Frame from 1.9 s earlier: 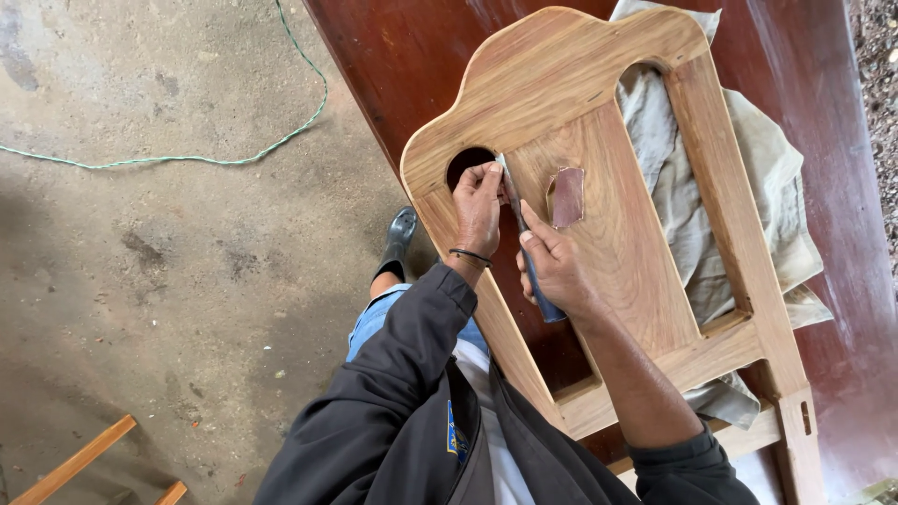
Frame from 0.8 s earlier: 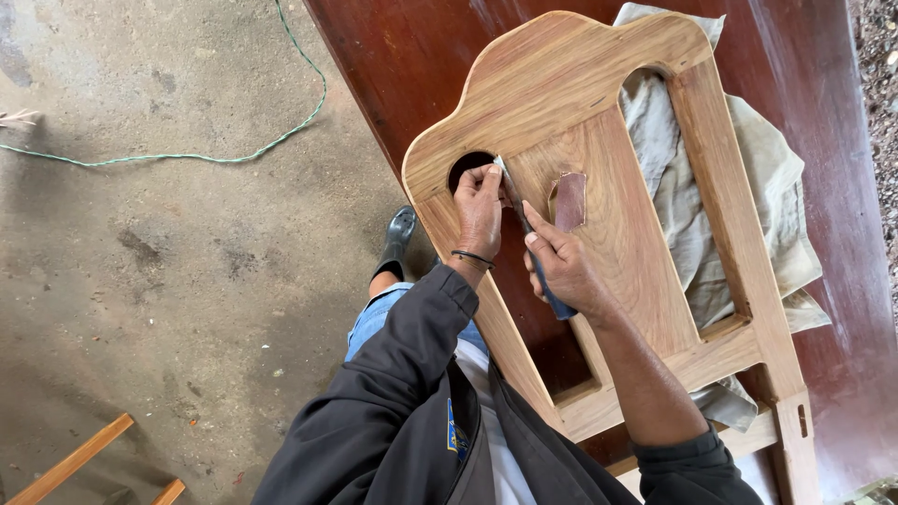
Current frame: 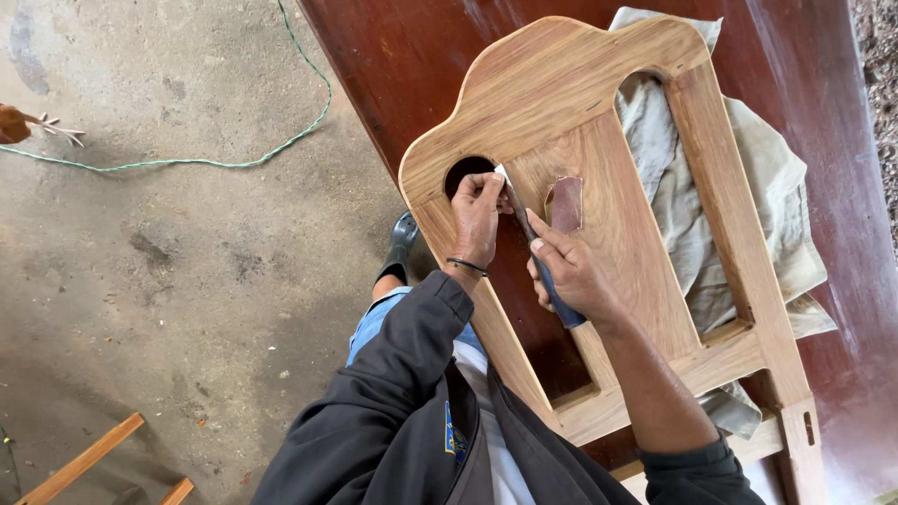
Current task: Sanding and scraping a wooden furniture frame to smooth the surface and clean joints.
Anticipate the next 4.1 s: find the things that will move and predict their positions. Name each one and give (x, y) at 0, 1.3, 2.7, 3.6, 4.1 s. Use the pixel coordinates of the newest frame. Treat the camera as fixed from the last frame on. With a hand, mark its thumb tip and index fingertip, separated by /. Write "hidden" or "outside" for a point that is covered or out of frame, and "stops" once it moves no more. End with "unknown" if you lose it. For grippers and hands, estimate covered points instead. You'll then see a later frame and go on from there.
chisel with dark blue handle: (536, 244) (542, 230) (553, 198) (551, 213) (557, 203)
left hand: (499, 175)/(498, 180) (497, 165)/(496, 172) (480, 159)/(482, 167) (493, 160)/(495, 168) (486, 159)/(491, 168)
right hand: (535, 241)/(526, 212) (539, 225)/(528, 198) (551, 195)/(526, 170) (550, 212)/(532, 186) (553, 203)/(532, 176)

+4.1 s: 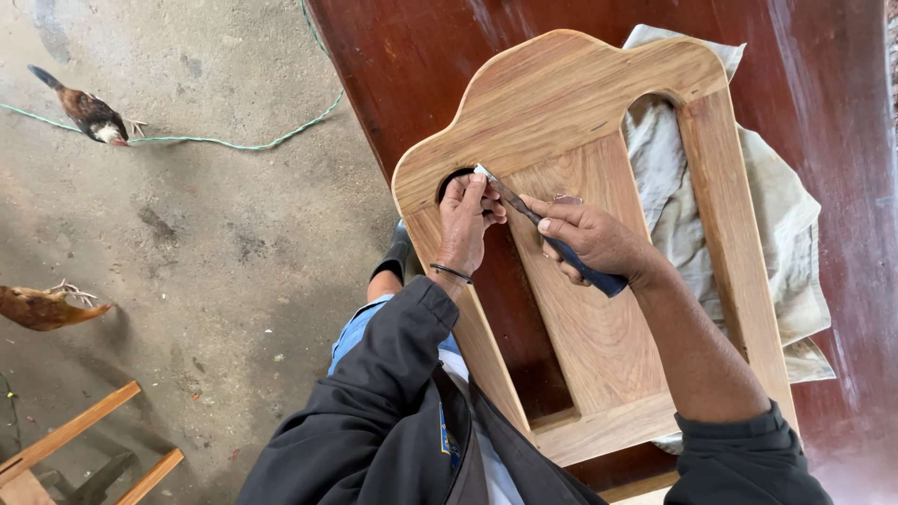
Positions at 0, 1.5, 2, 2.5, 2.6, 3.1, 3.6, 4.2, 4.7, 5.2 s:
chisel with dark blue handle: (547, 227) (525, 258) (522, 255) (531, 245) (534, 243) (541, 224) (543, 213) (576, 279) (574, 272) (526, 246)
left hand: (480, 174)/(485, 183) (490, 184)/(491, 192) (486, 181)/(487, 190) (485, 179)/(487, 187) (483, 180)/(486, 186) (475, 176)/(478, 182) (471, 175)/(477, 183) (526, 244)/(500, 188) (460, 177)/(410, 134) (472, 214)/(473, 196)
right hand: (543, 227)/(525, 197) (524, 257)/(517, 221) (518, 253)/(510, 221) (531, 245)/(517, 217) (533, 243)/(519, 213) (540, 222)/(521, 198) (537, 217)/(514, 194) (578, 287)/(572, 249) (568, 283)/(561, 265) (519, 246)/(507, 212)

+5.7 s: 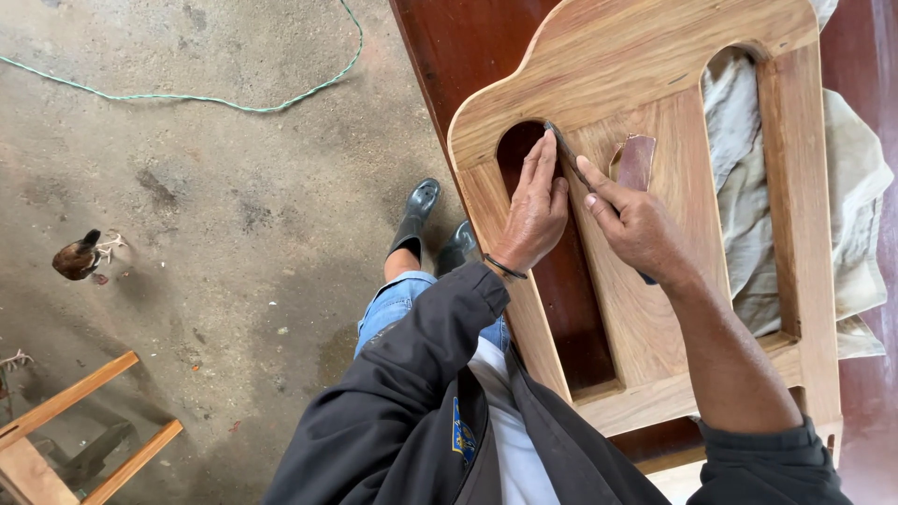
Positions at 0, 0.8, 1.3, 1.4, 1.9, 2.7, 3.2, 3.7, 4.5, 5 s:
chisel with dark blue handle: (599, 202) (606, 174) (608, 162) (609, 159) (613, 193) (619, 173) (622, 159) (629, 173) (631, 165) (641, 254)
folded reddish sandpaper: (633, 163) (636, 150) (632, 137) stops
left hand: (561, 182)/(553, 128) (557, 183)/(544, 125) (555, 185)/(540, 130) (556, 184)/(540, 128) (557, 189)/(549, 127) (556, 185)/(543, 119) (558, 189)/(543, 125) (559, 187)/(550, 119) (534, 149)/(551, 131) (547, 107)/(527, 97)
right hand: (589, 198)/(575, 158) (607, 187)/(584, 151) (605, 171)/(576, 140) (603, 166)/(576, 140) (606, 187)/(584, 157) (611, 167)/(583, 140) (614, 169)/(588, 137) (618, 165)/(587, 137) (639, 185)/(603, 157) (630, 255)/(631, 220)

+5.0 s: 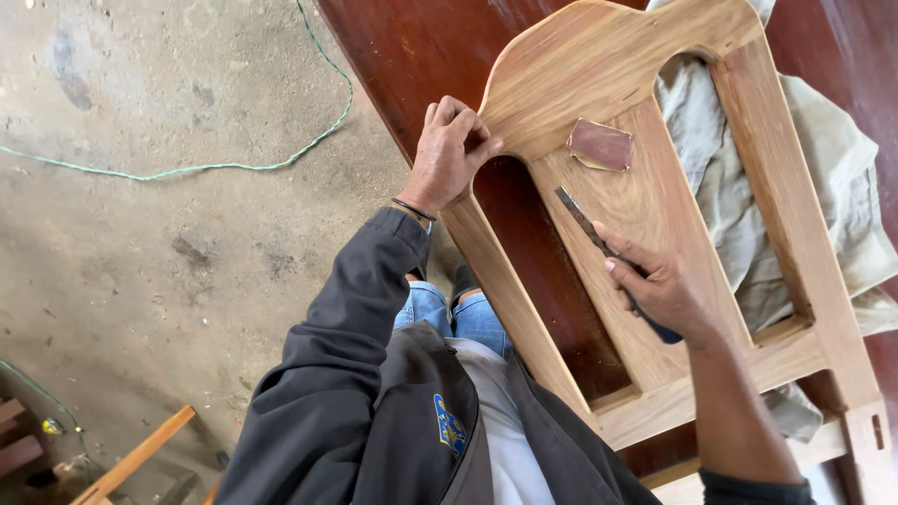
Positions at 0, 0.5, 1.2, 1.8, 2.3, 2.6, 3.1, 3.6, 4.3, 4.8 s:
chisel with dark blue handle: (616, 262) (500, 273) (462, 245) (446, 237) (441, 231) (475, 267) (497, 288) (489, 313) (501, 347) (506, 373)
left hand: (503, 143)/(482, 137) (492, 137)/(478, 133) (486, 183)/(485, 141) (486, 178)/(485, 142) (488, 166)/(481, 142) (489, 170)/(480, 143) (498, 160)/(484, 145) (486, 161)/(486, 147) (484, 178)/(470, 127) (523, 169)/(492, 97)
right hand: (606, 265)/(602, 232) (499, 267)/(504, 229) (469, 239)/(479, 206) (454, 228)/(473, 199) (452, 223)/(447, 201) (480, 262)/(473, 245) (502, 287)/(493, 269) (496, 309)/(488, 284) (501, 346)/(509, 327) (508, 370)/(507, 344)

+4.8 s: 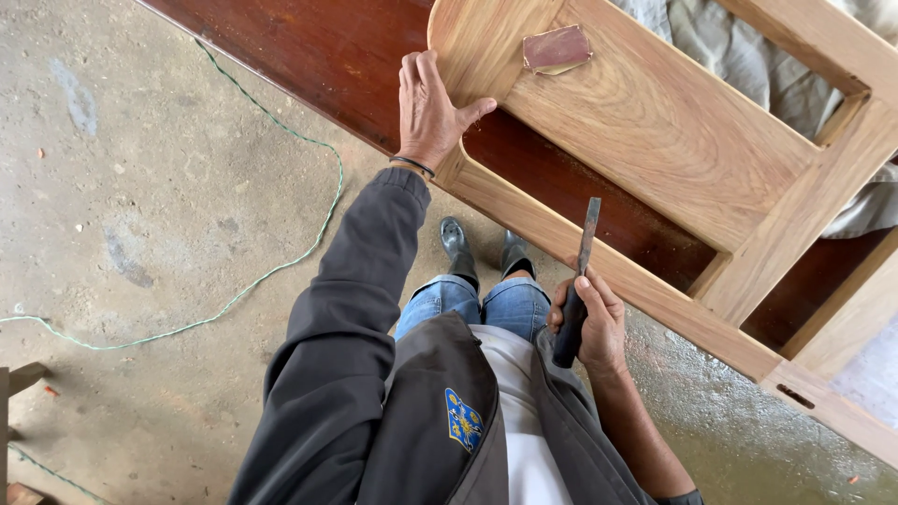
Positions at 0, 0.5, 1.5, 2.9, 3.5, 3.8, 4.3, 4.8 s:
chisel with dark blue handle: (579, 282) (566, 219) (553, 156) (569, 141) (567, 123) (569, 118) (573, 106) (562, 159)
left hand: (497, 100)/(438, 57) (493, 104)/(444, 60) (502, 108)/(507, 112) (500, 103)/(501, 109) (492, 101)/(493, 105) (489, 102)/(492, 107) (493, 106)/(496, 109) (504, 111)/(506, 114)
right hand: (579, 277)/(566, 258) (563, 222)/(551, 196) (545, 149)/(528, 121) (561, 138)/(534, 121) (563, 121)/(534, 105) (562, 116)/(533, 102) (571, 116)/(538, 105) (557, 164)/(533, 127)

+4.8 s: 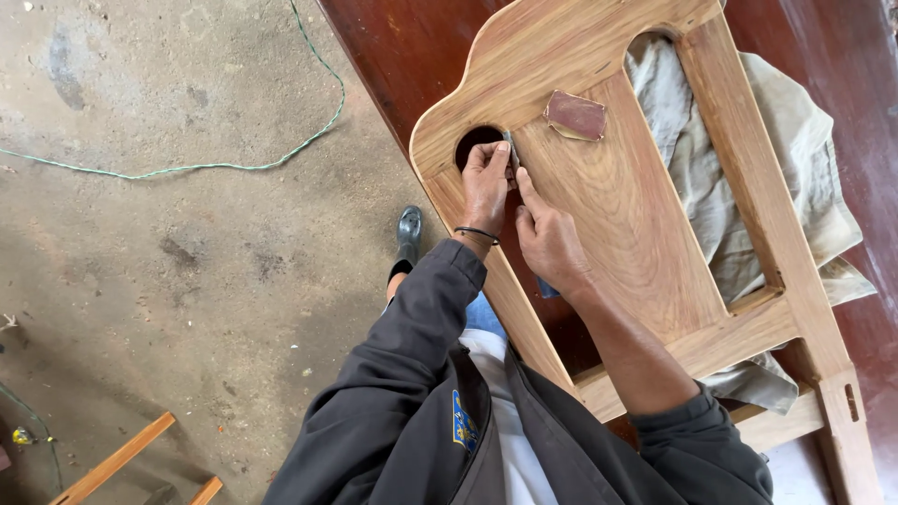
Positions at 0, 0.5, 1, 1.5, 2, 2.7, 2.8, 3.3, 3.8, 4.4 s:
chisel with dark blue handle: (528, 213) (529, 208) (546, 188) (544, 211) (550, 189) (562, 167) (562, 167) (559, 157) (558, 141) (553, 130)
left hand: (504, 144)/(505, 147) (501, 141)/(502, 145) (498, 136)/(500, 138) (508, 142)/(508, 149) (500, 134)/(502, 139) (496, 130)/(498, 134) (496, 129)/(499, 133) (488, 130)/(491, 134) (494, 127)/(498, 134) (489, 121)/(496, 131)
right hand: (521, 215)/(518, 172) (527, 208)/(521, 168) (534, 188)/(515, 155) (538, 202)/(528, 170) (543, 186)/(526, 157) (556, 166)/(532, 139) (556, 166)/(534, 139) (552, 157)/(527, 135) (553, 148)/(519, 124) (540, 138)/(510, 122)

